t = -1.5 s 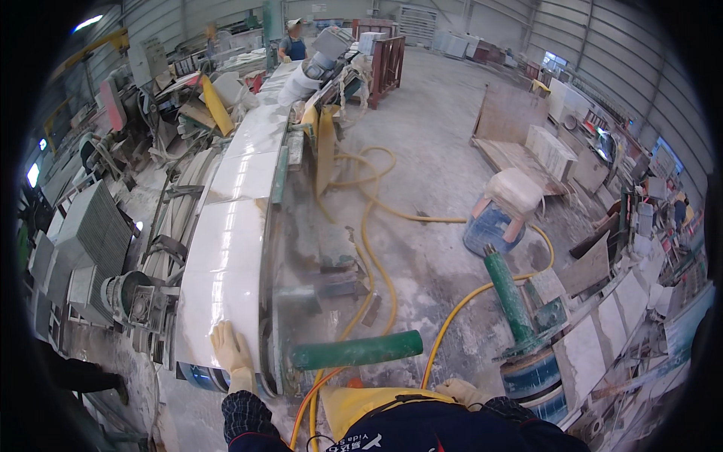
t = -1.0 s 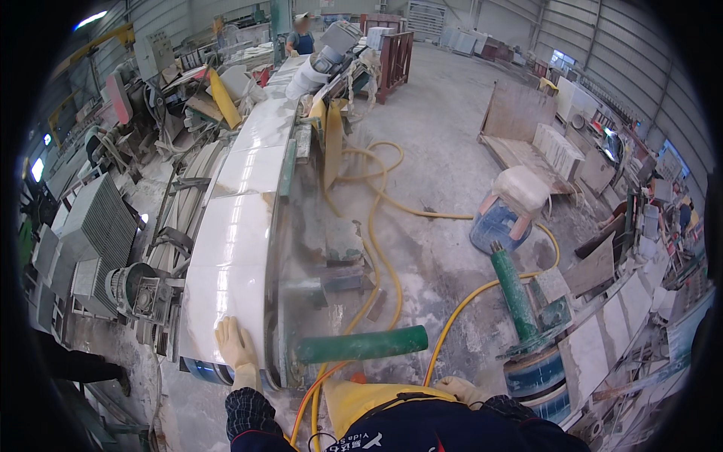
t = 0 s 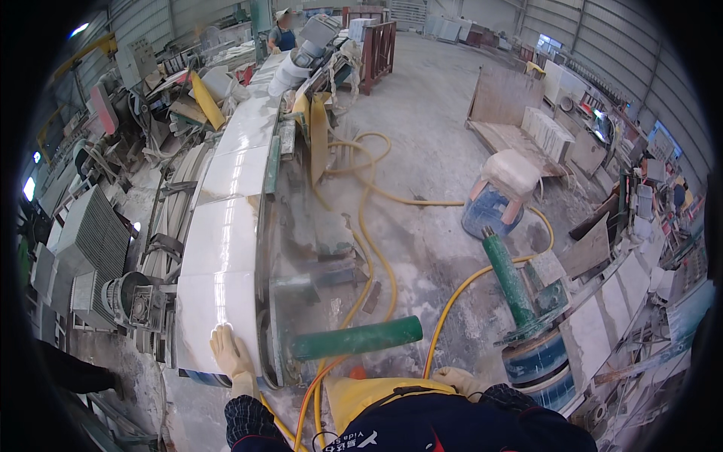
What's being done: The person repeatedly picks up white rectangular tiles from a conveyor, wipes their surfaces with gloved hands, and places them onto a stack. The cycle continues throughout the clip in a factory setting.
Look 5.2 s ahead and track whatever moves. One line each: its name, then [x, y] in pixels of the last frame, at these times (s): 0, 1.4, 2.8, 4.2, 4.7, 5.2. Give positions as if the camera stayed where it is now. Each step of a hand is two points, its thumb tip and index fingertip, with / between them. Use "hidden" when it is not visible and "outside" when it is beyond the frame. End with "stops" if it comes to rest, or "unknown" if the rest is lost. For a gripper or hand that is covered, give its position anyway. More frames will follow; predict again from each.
white rectangular stone tile: [218, 323] [215, 331] [210, 346] [565, 390] [564, 373] [564, 370]
left hand: [236, 341]/[226, 328] [239, 353]/[227, 340] [225, 388]/[231, 381] [510, 361]/[508, 360] [524, 348]/[519, 346] [525, 341]/[517, 339]
right hand: [433, 380]/[432, 385] [430, 374]/[431, 377] [244, 342]/[246, 341] [507, 409]/[510, 398] [502, 396]/[502, 389] [509, 390]/[508, 384]

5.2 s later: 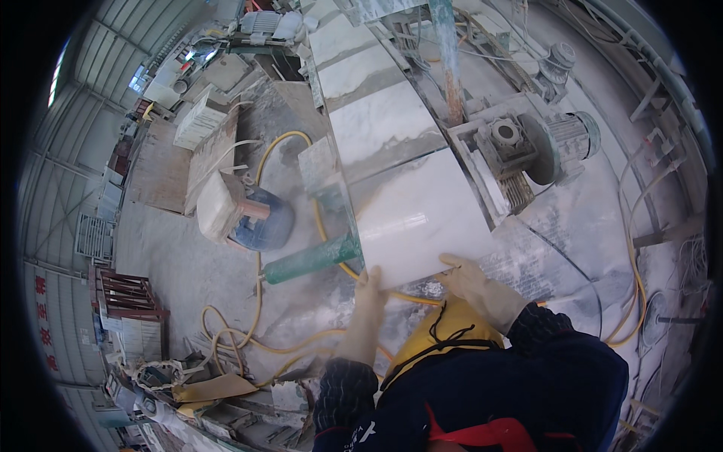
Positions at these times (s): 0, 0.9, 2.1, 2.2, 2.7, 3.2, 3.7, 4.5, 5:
white rectangular stone tile: [420, 220] [417, 213] [379, 247] stops
left hand: [376, 266]/[376, 261] [361, 302]/[361, 296] outside outside outside outside outside outside outside
right hand: [441, 263]/[435, 258] [435, 265]/[436, 255] [408, 292]/[405, 291] [391, 300]/[390, 301] [365, 319]/[367, 321] [366, 321]/[370, 320] [373, 321]/[377, 317] [377, 326]/[380, 323] [382, 333]/[384, 333]

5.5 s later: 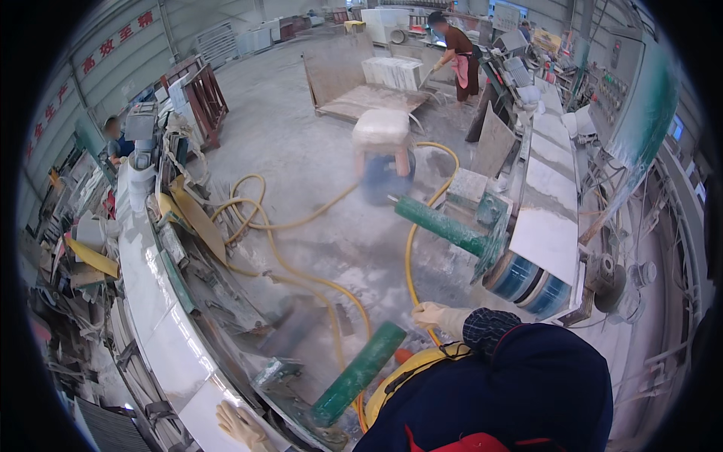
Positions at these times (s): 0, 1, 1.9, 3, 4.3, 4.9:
white stone tile with brown corner: [220, 420] [220, 420] [220, 420] [220, 420] outside outside
left hand: [239, 410]/[222, 404] [228, 376]/[221, 370] outside outside outside outside
right hand: [412, 316]/[412, 320] [455, 316]/[454, 318] [419, 315]/[415, 315] [421, 312]/[419, 312] [398, 291]/[395, 286] [250, 414]/[253, 410]

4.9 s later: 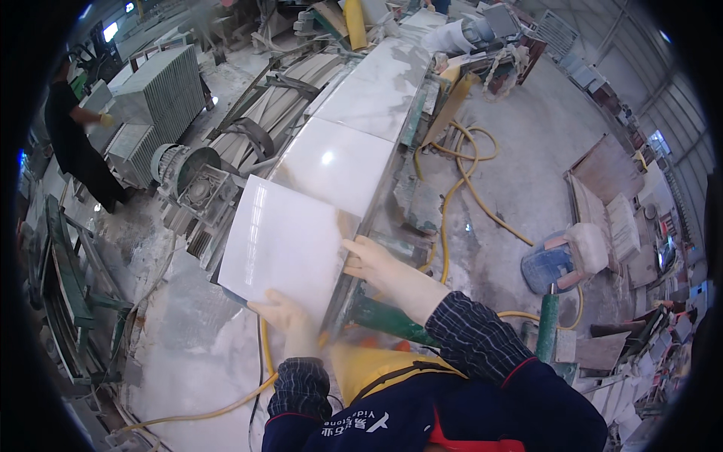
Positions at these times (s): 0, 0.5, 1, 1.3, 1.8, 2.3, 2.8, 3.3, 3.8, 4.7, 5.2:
white stone tile with brown corner: [282, 249] [284, 284] [507, 283] [548, 375] outside [533, 444] [533, 439] [538, 438] [539, 437] stops
left hand: [267, 294]/[250, 298] [260, 313]/[263, 295] [379, 266]/[377, 243] [516, 324]/[516, 317] [508, 409]/[507, 406] [515, 398]/[511, 397] [517, 392]/[513, 393] [518, 397]/[513, 396] [519, 393]/[514, 396] [518, 395]/[513, 398] [453, 307]/[455, 310]
right hand: [343, 242]/[340, 241] [302, 304]/[303, 294] [483, 334]/[469, 309] [508, 389]/[505, 377] [491, 443]/[492, 435] [477, 435]/[488, 426] [485, 431]/[494, 424] [486, 425]/[485, 420] [488, 429]/[486, 424] [478, 425]/[479, 425] [496, 431]/[493, 424]

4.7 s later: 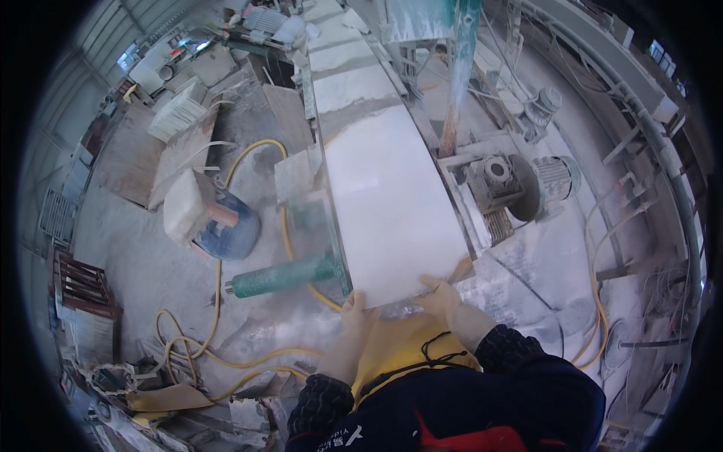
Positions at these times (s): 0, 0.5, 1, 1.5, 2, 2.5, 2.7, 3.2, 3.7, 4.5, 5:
white stone tile with brown corner: [402, 240] [405, 246] [396, 268] [390, 287] [347, 315] stops
left hand: [360, 291]/[366, 287] [307, 395]/[308, 384] outside outside outside outside outside outside outside outside outside
right hand: [417, 294]/[418, 285] [417, 278]/[410, 274] [424, 260]/[412, 272] [423, 261]/[411, 265] [403, 276]/[400, 278] [348, 325]/[349, 319] [334, 331]/[337, 325] [326, 330]/[327, 322] [327, 344]/[327, 349] [345, 332]/[346, 332] [345, 331]/[348, 325]

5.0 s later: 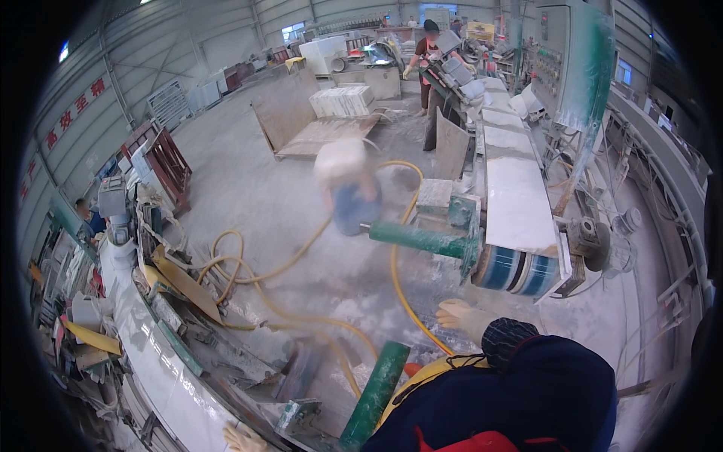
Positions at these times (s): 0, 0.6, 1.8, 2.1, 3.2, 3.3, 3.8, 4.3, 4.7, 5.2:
white rectangular stone tile: [220, 432] [220, 432] [220, 432] [220, 432] [220, 432] [220, 432] [220, 432] [220, 432] outside outside
left hand: [243, 426]/[225, 423] [275, 445]/[261, 442] outside outside outside outside outside outside outside outside
right hand: [439, 304]/[438, 305] [453, 304]/[451, 308] [466, 287]/[461, 298] [441, 290]/[438, 295] [375, 325]/[372, 331] [378, 326]/[375, 332] [381, 326]/[378, 332] [365, 327]/[363, 332] [362, 338]/[363, 341] [362, 340]/[363, 342]

